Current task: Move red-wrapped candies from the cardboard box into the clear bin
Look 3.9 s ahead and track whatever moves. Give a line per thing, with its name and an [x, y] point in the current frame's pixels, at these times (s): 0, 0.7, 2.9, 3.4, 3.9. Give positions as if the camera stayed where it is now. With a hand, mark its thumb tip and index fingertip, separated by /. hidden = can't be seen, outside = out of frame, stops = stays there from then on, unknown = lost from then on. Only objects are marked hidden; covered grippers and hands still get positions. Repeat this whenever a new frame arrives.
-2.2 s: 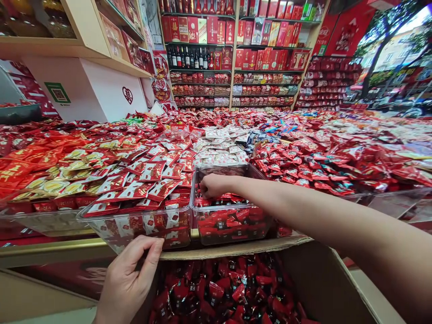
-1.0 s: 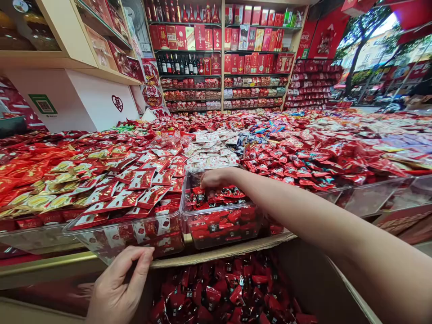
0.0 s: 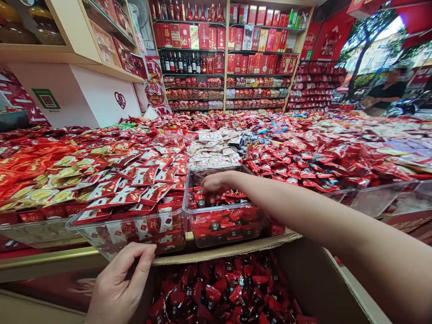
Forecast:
red-wrapped candy: hidden hidden [211, 285] [210, 289] [209, 294]
right hand: [203, 196]/[203, 200] [203, 204]/[204, 203] [221, 313]/[224, 296] unknown

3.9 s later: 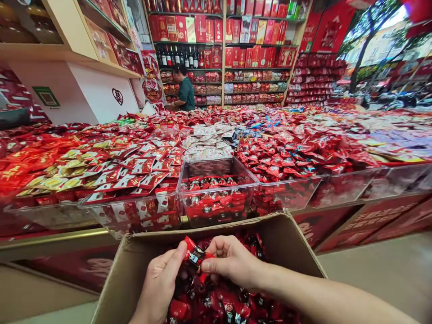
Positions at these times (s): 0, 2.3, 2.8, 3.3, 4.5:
red-wrapped candy: hidden hidden hidden [202, 256] [202, 266]
right hand: [201, 268]/[208, 261] [191, 179]/[200, 183] [179, 268]/[190, 265] [201, 264]/[212, 265] [203, 273]/[211, 270]

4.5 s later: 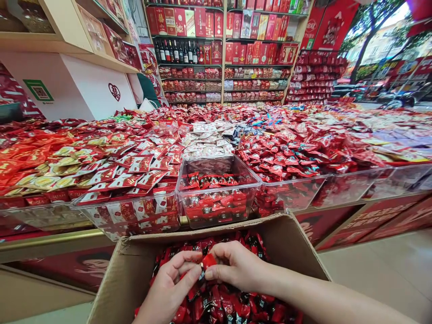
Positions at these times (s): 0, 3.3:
right hand: [204, 278]/[212, 274] [205, 265]/[212, 253]

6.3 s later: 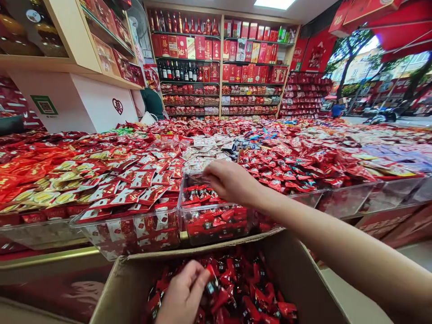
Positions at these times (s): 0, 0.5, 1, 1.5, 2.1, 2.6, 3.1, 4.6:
red-wrapped candy: hidden [216, 272] [200, 269] hidden hidden hidden hidden hidden
right hand: [213, 180]/[209, 181] [218, 247]/[213, 271] [219, 276]/[215, 273] [210, 188]/[209, 186] [214, 195]/[215, 193] [217, 187]/[219, 185] [213, 278]/[210, 273] [219, 284]/[226, 298]

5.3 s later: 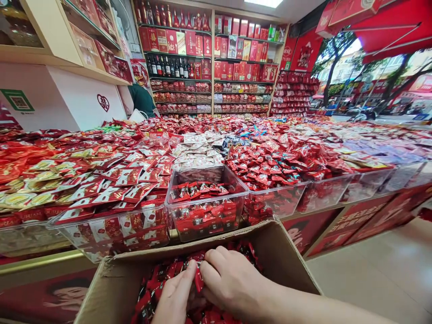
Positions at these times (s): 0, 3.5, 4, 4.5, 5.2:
right hand: [203, 290]/[206, 279] [194, 198]/[193, 191] [183, 183]/[185, 181] [213, 303]/[223, 306] [210, 274]/[216, 281]

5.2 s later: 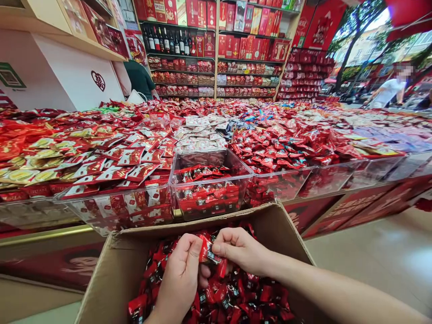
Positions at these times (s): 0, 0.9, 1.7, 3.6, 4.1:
red-wrapped candy: [211, 253] [207, 243] [204, 174] hidden hidden
left hand: [202, 241]/[205, 252] [204, 240]/[198, 227] [198, 240]/[201, 243] [208, 282]/[212, 284] [211, 242]/[210, 253]
right hand: [212, 248]/[217, 254] [220, 258]/[218, 258] [211, 176]/[210, 176] [221, 274]/[221, 262] [211, 228]/[219, 244]

